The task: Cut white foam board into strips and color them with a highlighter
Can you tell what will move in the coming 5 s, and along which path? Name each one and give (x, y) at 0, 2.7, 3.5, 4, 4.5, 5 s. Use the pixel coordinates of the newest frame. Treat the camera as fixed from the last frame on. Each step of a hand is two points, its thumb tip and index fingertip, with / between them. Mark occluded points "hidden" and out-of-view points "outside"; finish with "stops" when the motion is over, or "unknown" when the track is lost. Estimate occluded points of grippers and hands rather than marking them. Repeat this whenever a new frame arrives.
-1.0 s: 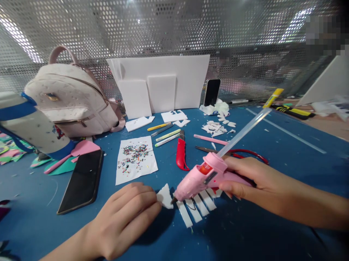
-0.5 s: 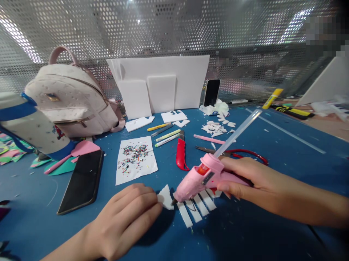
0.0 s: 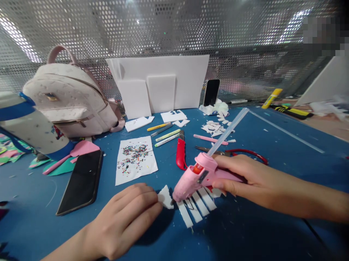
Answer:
pink hot glue gun: (202, 174) (287, 138) stops
left hand: (142, 213)/(166, 209) (148, 198)/(159, 201) (147, 205)/(159, 206) (147, 202)/(158, 204) (154, 199)/(165, 197) (161, 196)/(160, 194)

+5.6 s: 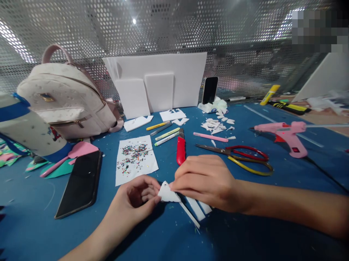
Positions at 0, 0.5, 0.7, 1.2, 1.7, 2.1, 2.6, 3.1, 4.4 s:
small white foam triangle: (167, 193) (157, 181) (149, 174) (150, 174) (160, 183) (163, 184) stops
left hand: (163, 195)/(161, 192) (152, 184)/(150, 182) (145, 177)/(141, 176) (146, 177)/(142, 175) (157, 187)/(153, 184) (163, 192)/(157, 187) (161, 188)/(157, 184) (161, 189)/(157, 186) (159, 188)/(154, 184)
right hand: (175, 189)/(174, 187) (177, 182)/(175, 186) (193, 218)/(192, 222) (177, 184)/(173, 187) (173, 182)/(170, 183) (171, 180)/(171, 181) (172, 178)/(173, 180) (169, 186)/(171, 184) (207, 111)/(210, 114)

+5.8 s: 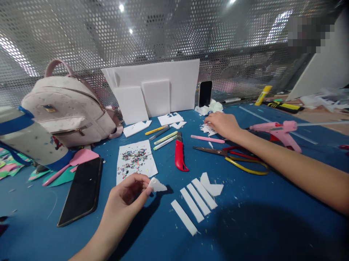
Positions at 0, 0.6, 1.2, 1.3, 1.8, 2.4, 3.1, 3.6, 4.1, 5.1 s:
red utility knife: (179, 154) (179, 161) (180, 148) stops
left hand: (154, 185)/(151, 187) (154, 183)/(151, 187) (153, 184)/(149, 184) (154, 182)/(149, 183) (160, 180)/(157, 183) (159, 182)/(161, 185) stops

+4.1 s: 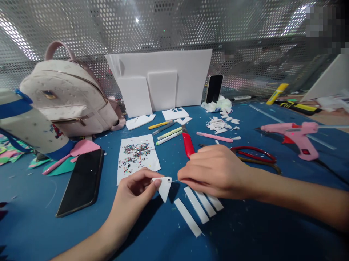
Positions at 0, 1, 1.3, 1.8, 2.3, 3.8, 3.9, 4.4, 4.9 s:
small white foam triangle: (164, 186) (166, 186) (168, 191) (166, 189) (167, 189) (168, 191) stops
left hand: (163, 178)/(165, 182) (163, 179)/(164, 182) (166, 182)/(167, 186) (164, 181)/(166, 185) (165, 182)/(166, 186) stops
right hand: (184, 179)/(183, 179) (186, 179)/(193, 186) (187, 174)/(194, 181) (187, 179)/(193, 185) (187, 179)/(192, 184) (188, 180)/(195, 185) (187, 181)/(195, 185) (186, 181)/(193, 184) (188, 180)/(196, 184)

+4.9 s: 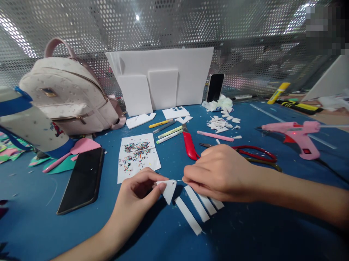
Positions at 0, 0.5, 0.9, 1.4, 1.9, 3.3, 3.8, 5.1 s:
right hand: (189, 178)/(197, 182) (190, 181)/(195, 186) (190, 181)/(197, 184) (191, 177)/(199, 185) (193, 175)/(200, 183) (191, 179)/(201, 191) (195, 178)/(202, 192) (197, 177)/(204, 193)

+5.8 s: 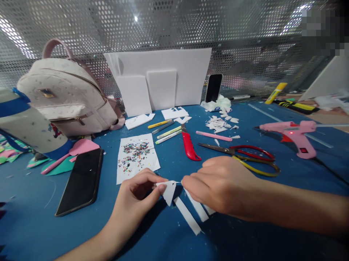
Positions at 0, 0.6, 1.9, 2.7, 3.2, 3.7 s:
right hand: (197, 177)/(202, 194) (192, 184)/(201, 191) (193, 184)/(203, 190) (192, 184)/(202, 191) (193, 185)/(203, 191) (196, 184)/(205, 191)

